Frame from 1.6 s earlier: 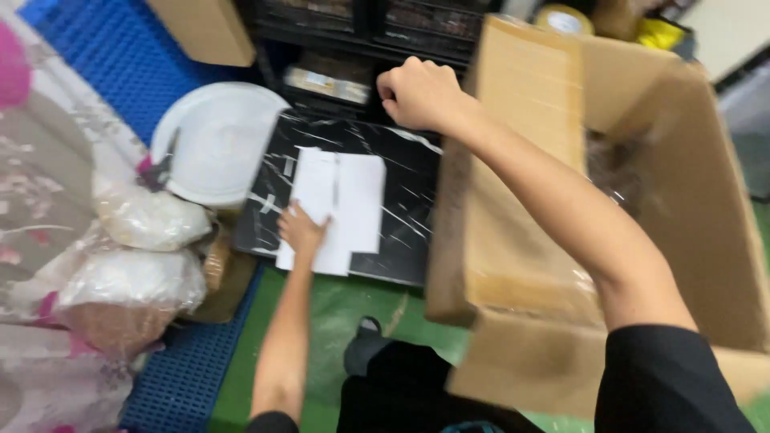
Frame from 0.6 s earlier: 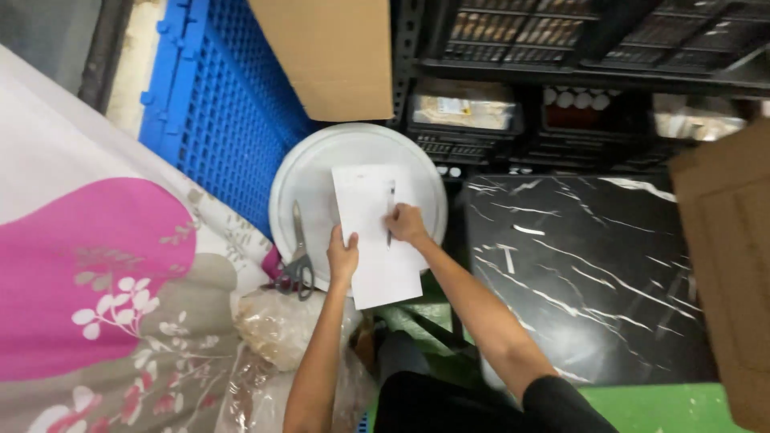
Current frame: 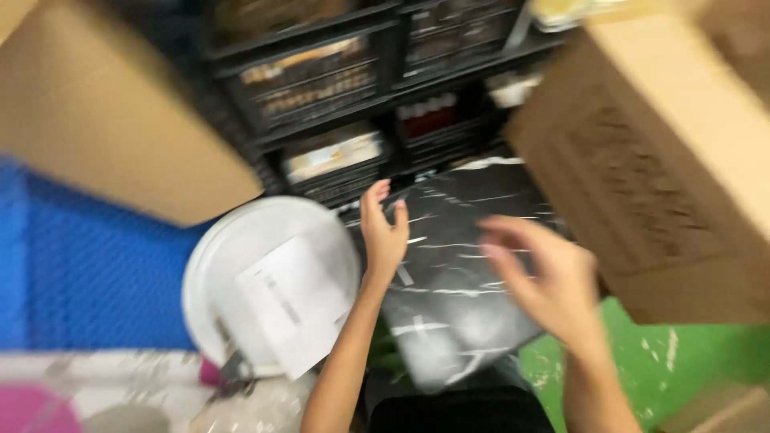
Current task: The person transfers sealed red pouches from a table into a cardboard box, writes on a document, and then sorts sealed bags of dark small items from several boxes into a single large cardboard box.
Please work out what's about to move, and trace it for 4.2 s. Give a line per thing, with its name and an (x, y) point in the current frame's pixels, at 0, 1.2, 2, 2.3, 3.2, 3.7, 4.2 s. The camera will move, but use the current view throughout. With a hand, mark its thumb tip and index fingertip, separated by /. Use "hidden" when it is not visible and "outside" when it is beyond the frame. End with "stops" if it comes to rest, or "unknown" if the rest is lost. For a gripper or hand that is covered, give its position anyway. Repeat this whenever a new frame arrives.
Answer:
large cardboard box: (650, 168) (654, 165) (691, 153) (684, 157) (676, 156) stops
pair of clear bags of dark bits: hidden hidden (699, 167) (734, 129) (492, 269) (476, 254) hidden
left hand: (399, 207)/(388, 187) outside/(697, 244) outside/(735, 205) outside/(729, 130) (523, 298)/(486, 282) (471, 292)/(455, 279) (633, 79)/(649, 39)
right hand: (496, 249)/(491, 232) outside (696, 195)/(669, 168) (735, 138)/(746, 112) (468, 262)/(437, 237) (469, 242)/(452, 217) unknown

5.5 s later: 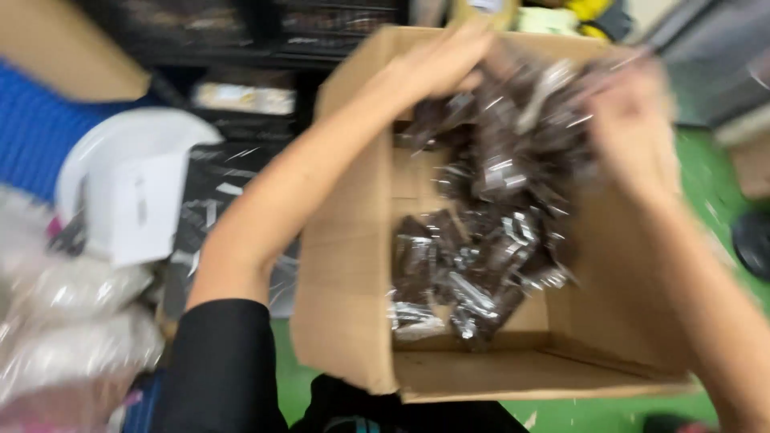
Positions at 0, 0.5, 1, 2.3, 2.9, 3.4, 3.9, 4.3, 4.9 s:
bunch of clear bags of dark bits: (523, 114) (179, 212) (214, 249) (208, 255) stops
clear bag of dark bits: hidden hidden hidden (470, 171) (463, 177) (464, 182) (167, 181) (143, 176) (191, 209)
handful of clear bags of dark bits: hidden hidden hidden (529, 158) (505, 155) (539, 99) (179, 49) (247, 153) (268, 166)
left hand: (470, 87)/(497, 66) (162, 206)/(166, 176) (185, 260)/(200, 238) (492, 176)/(461, 148) (471, 176)/(474, 159) (473, 147)/(466, 154) (104, 158)/(120, 169) (105, 178)/(117, 178) (168, 205)/(177, 200)
right hand: (589, 99)/(577, 84) (185, 235)/(184, 227) (248, 296)/(248, 262) (488, 187)/(517, 130) (498, 172)/(497, 142) (534, 118)/(541, 67) (227, 32)/outside (230, 148)/(232, 134) (239, 148)/(261, 139)

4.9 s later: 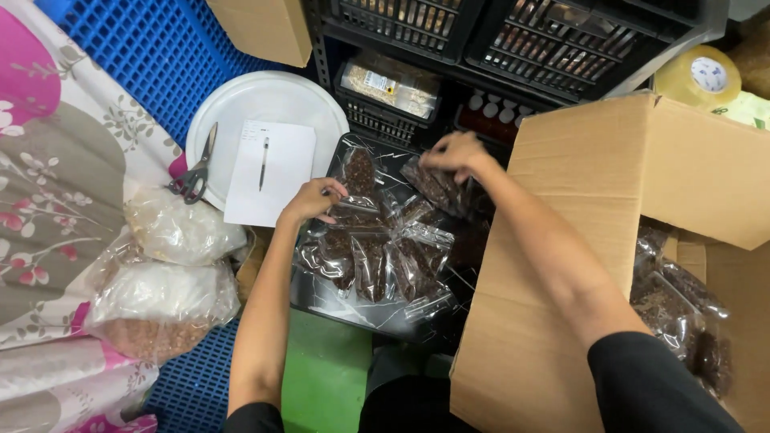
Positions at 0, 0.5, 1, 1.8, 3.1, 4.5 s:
handful of clear bags of dark bits: (439, 184) (437, 183) (460, 186) (460, 186) hidden hidden
bunch of clear bags of dark bits: (668, 307) (668, 307) (668, 307) (650, 331) (465, 204) (404, 234)
left hand: (340, 198)/(347, 195) (366, 202)/(367, 199) (485, 125)/(491, 112) (653, 285)/(590, 278) (462, 236)/(422, 158) (682, 247)/(711, 213)
right hand: (419, 158)/(434, 152) (454, 176)/(460, 174) (633, 114)/(620, 115) (671, 290)/(668, 272) (469, 168)/(475, 98) (686, 200)/(722, 225)

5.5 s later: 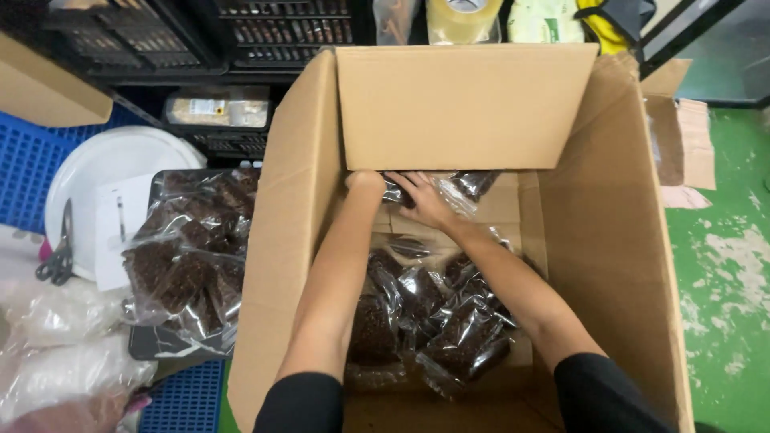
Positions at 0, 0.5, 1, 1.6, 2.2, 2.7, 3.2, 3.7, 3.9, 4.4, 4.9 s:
clear bag of dark bits: (397, 189) (384, 197) stops
clear bag of dark bits: (472, 186) (475, 191) (457, 206) (380, 229) (364, 246) stops
clear bag of dark bits: hidden hidden hidden hidden hidden hidden (360, 258) (323, 272) (325, 277) (331, 278) (325, 282)
clear bag of dark bits: hidden hidden hidden hidden hidden (401, 338) (399, 336) (384, 287) (382, 271) hidden hidden
clear bag of dark bits: (373, 337) (373, 337) (373, 337) (373, 337) (373, 337) (373, 337) (373, 337) (373, 337) (373, 337) (373, 337) (364, 362)
left hand: (379, 187)/(377, 184) (424, 271)/(423, 281) (324, 346)/(386, 340) (360, 340)/(386, 331) (360, 332)/(382, 334) (362, 334)/(385, 335) (317, 294)/(321, 275) (277, 298)/(284, 279) (280, 296)/(286, 278) (284, 289)/(291, 273) (282, 289)/(290, 275)
right hand: (400, 210)/(387, 172) (420, 170)/(422, 162) (468, 218)/(453, 190) (392, 229)/(387, 242) (373, 295)/(370, 254) (476, 197)/(515, 169) (436, 324)/(400, 300) (420, 269)/(405, 253) (397, 261)/(394, 246) (379, 285)/(380, 272) (376, 317)/(378, 284)

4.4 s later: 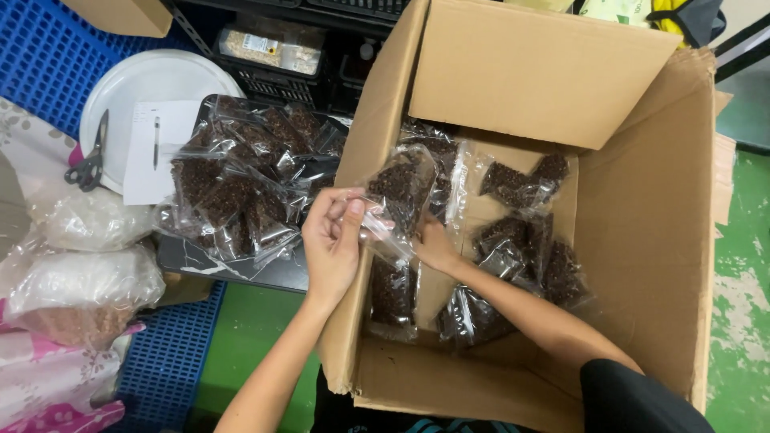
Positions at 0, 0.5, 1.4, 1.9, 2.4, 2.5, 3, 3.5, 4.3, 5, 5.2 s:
clear bag of dark bits: (398, 201) (393, 203) (391, 198) (395, 240) (293, 286) (297, 286) (367, 291) (474, 236) (420, 286) stops
clear bag of dark bits: (393, 295) (408, 287) (420, 249) (404, 231) stops
clear bag of dark bits: hidden hidden hidden (487, 165) (475, 178) (439, 215) (425, 259) (406, 255) stops
clear bag of dark bits: hidden hidden hidden hidden hidden hidden hidden hidden (508, 244) (565, 231) (506, 311)
left hand: (355, 202)/(361, 191) (355, 200)/(362, 190) (345, 211)/(353, 201) (381, 228)/(388, 220) (235, 278)/(249, 266) (243, 276)/(252, 264) (336, 268)/(353, 268) (478, 301)/(493, 294) (455, 269)/(447, 270) (548, 279)/(543, 211) (483, 332)/(502, 270)
right hand: (407, 241)/(407, 232) (407, 265)/(409, 238) (412, 269)/(412, 247) (470, 179)/(460, 168) (474, 190)/(476, 164) (450, 224)/(453, 216) (404, 279)/(398, 243) (507, 168)/(453, 175) (449, 304)/(437, 268) (581, 258)/(590, 254) (597, 317)/(586, 316)

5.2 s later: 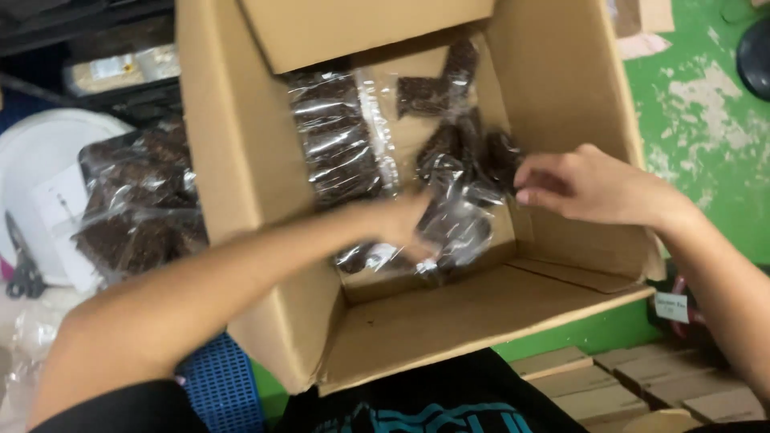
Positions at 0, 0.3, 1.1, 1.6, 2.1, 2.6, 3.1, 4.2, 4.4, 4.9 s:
clear bag of dark bits: (448, 229) (379, 283) (382, 270) (385, 260) stops
clear bag of dark bits: (458, 70) (458, 70) (455, 64) (446, 70) (415, 70) (442, 53) (443, 49) (443, 26) stops
clear bag of dark bits: (439, 150) (439, 150) (439, 150) (439, 150) (439, 150) (439, 150) (439, 150) (443, 129) (450, 114) (462, 122)
left hand: (438, 257)/(439, 187) (392, 280)/(380, 257) (472, 273)/(470, 209) (427, 111)/(425, 65) (404, 116)/(393, 73) (441, 86)/(449, 38) (432, 84)/(456, 55) (466, 62)/(459, 30) (428, 69)/(409, 93) (444, 96)/(446, 114)
right hand: (523, 198)/(517, 200) (508, 193)/(506, 173) (456, 55)/(473, 53) (462, 56)/(474, 57) (436, 45)/(442, 61) (468, 56)/(469, 51) (460, 110)/(468, 97) (483, 98)/(483, 103) (483, 105)/(485, 111) (487, 119)/(488, 119)

